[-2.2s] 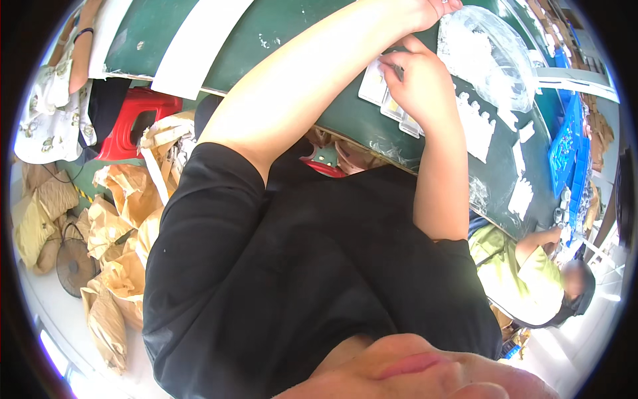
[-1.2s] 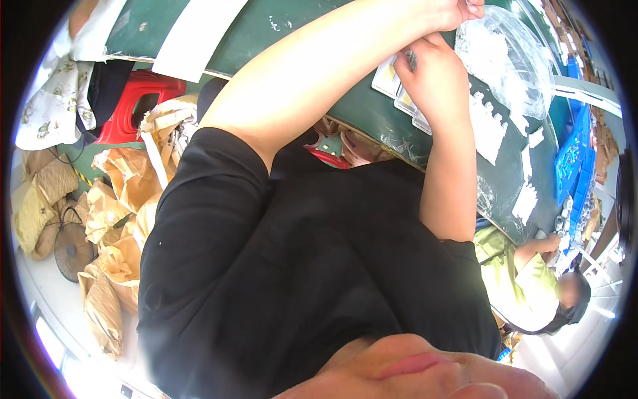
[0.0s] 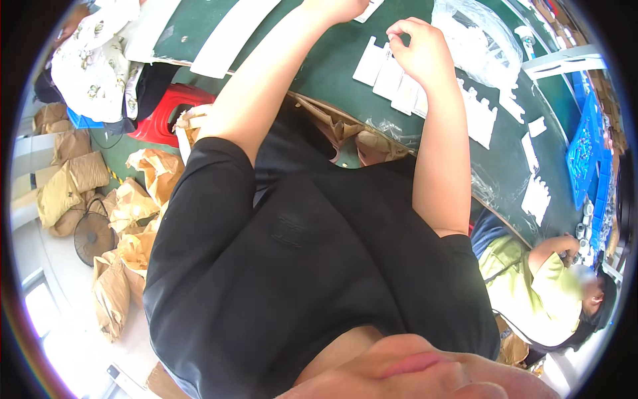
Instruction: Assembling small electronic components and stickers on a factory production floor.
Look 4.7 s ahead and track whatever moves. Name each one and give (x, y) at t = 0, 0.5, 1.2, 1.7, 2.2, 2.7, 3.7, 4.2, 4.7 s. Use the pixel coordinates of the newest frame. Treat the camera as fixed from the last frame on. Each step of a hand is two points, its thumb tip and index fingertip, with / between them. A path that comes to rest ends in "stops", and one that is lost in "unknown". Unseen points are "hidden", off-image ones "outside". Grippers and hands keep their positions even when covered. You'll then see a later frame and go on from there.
white notched plastic housing: (369, 10) (349, 37) hidden hidden hidden hidden (344, 49) stops
small white plastic piece: hidden hidden hidden hidden hidden hidden hidden (340, 2) (356, 3)
left hand: outside/(357, 3) (327, 54)/(333, 47) (370, 49)/(369, 44) (374, 46)/(370, 44) (367, 50)/(358, 52) (362, 48)/(351, 46) outside outside outside
right hand: (396, 40)/(393, 33) (390, 36)/(389, 30) (389, 43)/(384, 39) (389, 45)/(387, 42) (391, 46)/(385, 41) (388, 45)/(382, 39) (390, 40)/(387, 37) (391, 34)/(391, 27) (366, 1)/outside

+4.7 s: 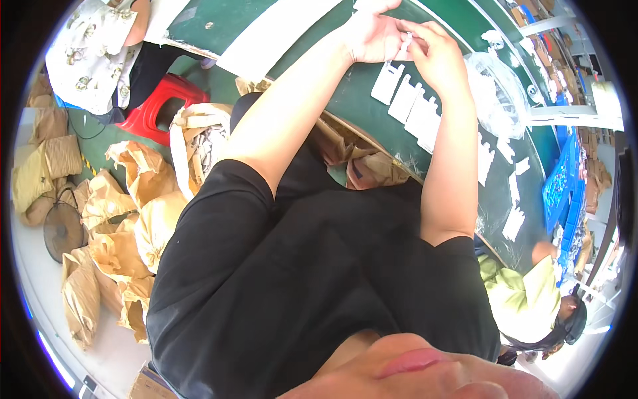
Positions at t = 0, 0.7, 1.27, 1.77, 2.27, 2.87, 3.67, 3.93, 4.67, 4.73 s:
small white plastic piece: (407, 40) hidden hidden hidden (430, 36) (401, 35) hidden hidden hidden hidden
left hand: outside/(428, 32) outside/(424, 37) (393, 1)/(420, 28) (379, 2)/(385, 9) (421, 33)/(426, 34) (399, 29)/(404, 30) outside/(384, 5) outside/(381, 4) (383, 3)/(387, 9) (382, 3)/(387, 9)
right hand: (415, 40)/(404, 25) (417, 49)/(419, 41) (414, 48)/(417, 43) (403, 61)/(404, 56) (437, 41)/(428, 32) (410, 39)/(405, 34) (433, 54)/(439, 51) (413, 76)/(419, 74) (395, 74)/(400, 73) (395, 74)/(400, 72)

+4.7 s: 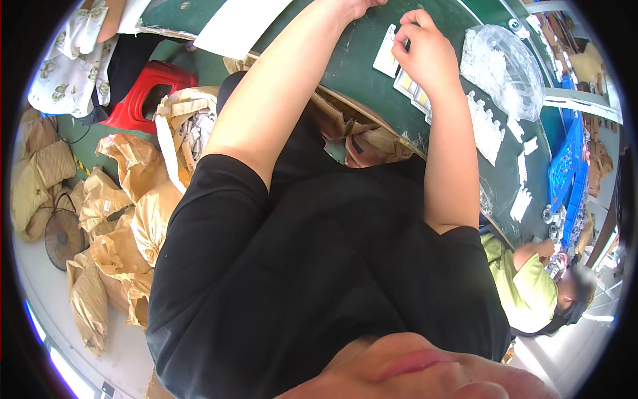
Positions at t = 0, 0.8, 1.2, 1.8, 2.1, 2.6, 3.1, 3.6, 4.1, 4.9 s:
white notched plastic housing: hidden hidden hidden hidden hidden hidden (378, 22) (372, 53) (378, 49) (369, 47)
small white plastic piece: hidden hidden hidden (408, 17) (424, 15) (429, 10) (426, 8) hidden hidden hidden
left hand: outside outside outside outside outside outside (347, 27)/(334, 15) (345, 50)/(357, 41) (365, 49)/(355, 43) (368, 52)/(358, 45)
right hand: (398, 43)/(403, 41) (408, 59)/(407, 55) (400, 47)/(401, 43) (408, 17)/(411, 5) (420, 16)/(426, 13) (428, 13)/(433, 10) (419, 14)/(424, 11) (385, 31)/(389, 26) (385, 38)/(387, 35) (383, 42)/(384, 40)

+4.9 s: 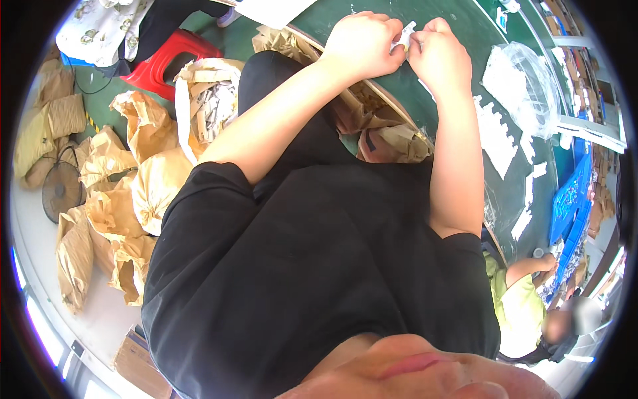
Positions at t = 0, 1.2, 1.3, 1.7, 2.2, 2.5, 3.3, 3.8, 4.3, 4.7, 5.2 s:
green-handled screwdriver: hidden (506, 190) (504, 208) (510, 217) (515, 226) (516, 202) (511, 182) stops
white notched plastic housing: (403, 39) (412, 44) (416, 47) (461, 78) stops
white notched plastic housing: (505, 163) (510, 157) (513, 166) (517, 177) (517, 177) (517, 177) (516, 177) (510, 170) (513, 173) stops
left hand: (399, 46)/(390, 39) (390, 54)/(398, 20) (390, 53)/(398, 21) (437, 52)/(451, 50) (505, 152)/(514, 146) (500, 155)/(512, 148) (496, 163)/(508, 157) (494, 152)/(504, 150) (498, 149)/(503, 152) stops
right hand: (414, 41)/(415, 41) (505, 166)/(510, 160) (506, 180)/(507, 174) (527, 219)/(521, 211) (530, 218)/(509, 196) (527, 188)/(515, 176) (513, 171)/(507, 168) (512, 168)/(509, 162) (511, 167)/(508, 161) (514, 171)/(509, 166) (514, 170)/(506, 169)

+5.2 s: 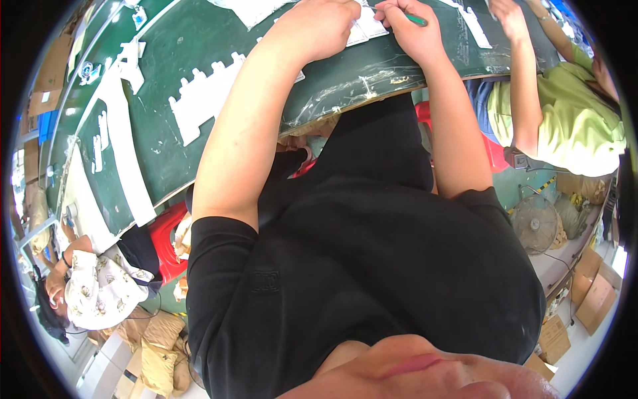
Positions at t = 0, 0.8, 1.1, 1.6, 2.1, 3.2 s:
green-handled screwdriver: (402, 15) (400, 15) (399, 2) (409, 6) (396, 9) (412, 9)
left hand: (344, 25)/(350, 20) (345, 24)/(351, 20) (343, 25)/(349, 22) (345, 24)/(354, 22) (335, 28)/(354, 20) (339, 28)/(342, 6)
right hand: (388, 7)/(383, 17) (388, 7)/(383, 18) outside/(380, 12) (389, 3)/(378, 5) (379, 6)/(365, 7) outside/(396, 2)

